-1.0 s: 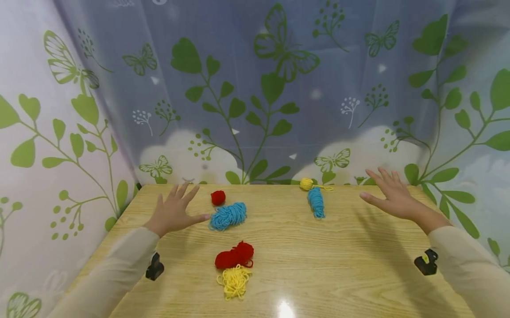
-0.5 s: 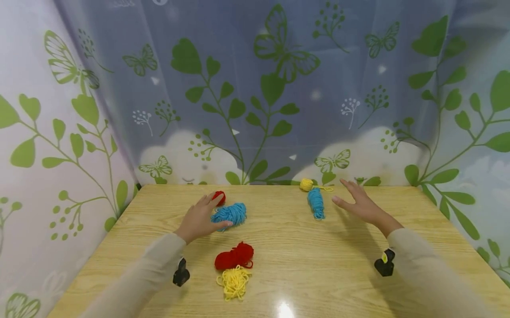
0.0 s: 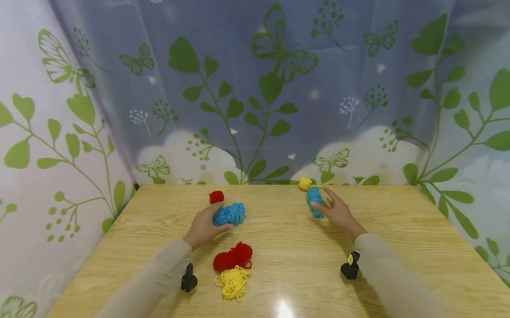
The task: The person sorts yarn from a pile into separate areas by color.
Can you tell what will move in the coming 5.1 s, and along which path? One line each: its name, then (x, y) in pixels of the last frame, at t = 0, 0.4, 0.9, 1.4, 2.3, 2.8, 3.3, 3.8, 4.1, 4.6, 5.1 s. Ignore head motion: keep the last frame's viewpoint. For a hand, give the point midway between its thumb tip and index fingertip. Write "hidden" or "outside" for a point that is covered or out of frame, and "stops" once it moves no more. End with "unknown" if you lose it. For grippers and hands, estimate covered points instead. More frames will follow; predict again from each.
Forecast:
loose blue yarn bundle: (229, 215) (231, 215) (231, 217) (231, 216) (232, 217) (231, 217) (231, 217) (231, 215) (244, 206) (290, 208) (316, 226)
tightly wound blue yarn skein: (315, 202) (315, 201) (315, 199) (319, 199) (339, 209) (342, 236) stops
left hand: (230, 211) (230, 214) (229, 215) (229, 216) (229, 216) (229, 216) (229, 216) (229, 213) (242, 205) (284, 206) (310, 221)
right hand: (316, 193) (313, 195) (314, 196) (319, 197) (336, 206) (342, 231) stops

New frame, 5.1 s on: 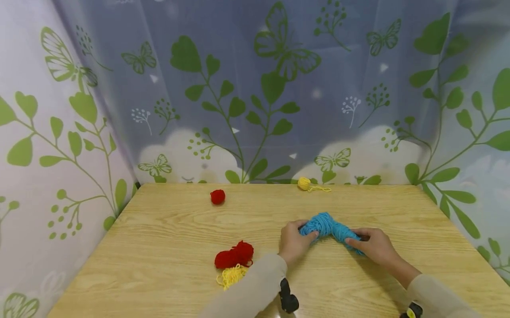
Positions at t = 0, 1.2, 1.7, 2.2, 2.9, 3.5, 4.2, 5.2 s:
loose blue yarn bundle: (317, 225) (337, 244) (334, 243) (332, 243) stops
left hand: (311, 221) (330, 237) (326, 234) (323, 235) (301, 224) (244, 196) (223, 193) (224, 195)

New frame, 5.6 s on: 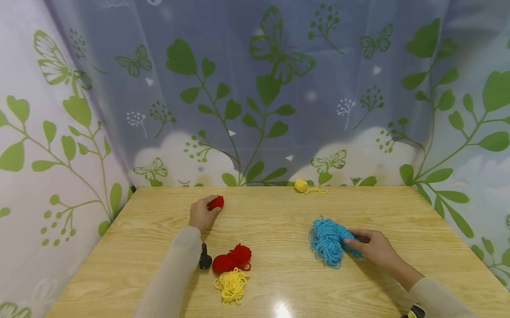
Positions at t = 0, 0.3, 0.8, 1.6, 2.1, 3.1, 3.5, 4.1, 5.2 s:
small red yarn ball: (217, 202) (217, 203) (217, 202) (217, 203) (217, 202) (217, 202) (216, 203) (217, 203) (240, 213)
red yarn skein: (232, 260) (232, 260) (232, 260) (231, 260) (231, 259) (255, 211) (261, 209) stops
left hand: (222, 199) (222, 200) (222, 199) (222, 199) (222, 199) (221, 199) (221, 199) (221, 199) (244, 210)
right hand: (341, 231) (342, 216) (289, 212) (234, 248) (235, 250) (259, 206) (265, 204) (266, 209) (267, 210)

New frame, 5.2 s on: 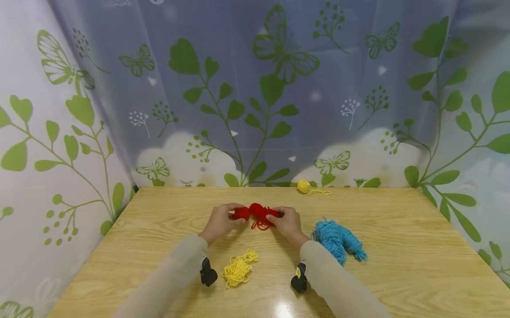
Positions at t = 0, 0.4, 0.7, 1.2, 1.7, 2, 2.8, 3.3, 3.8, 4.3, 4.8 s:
small red yarn ball: (242, 214) (256, 223) (257, 222) (257, 223) (256, 223) stops
left hand: (246, 211) (258, 219) (259, 219) (259, 219) (259, 219) (257, 218) (247, 246) (248, 262) stops
right hand: (269, 211) (269, 210) (269, 211) (269, 211) (269, 211) (268, 211) (268, 211) (268, 211) (269, 211) (273, 200) (302, 177)

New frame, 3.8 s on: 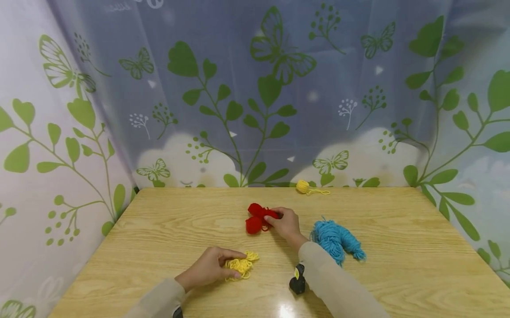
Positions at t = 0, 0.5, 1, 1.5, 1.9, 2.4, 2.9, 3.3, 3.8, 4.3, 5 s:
small yellow yarn ball: (302, 186) (302, 186) (302, 186) (301, 185) (302, 184) (301, 184) (301, 190) (301, 183) (290, 178) (275, 198) (249, 277)
right hand: (268, 211) (272, 200) (301, 177) (301, 180) (300, 181) (297, 183) (297, 188) (296, 182) (284, 177) (269, 197) (247, 262)

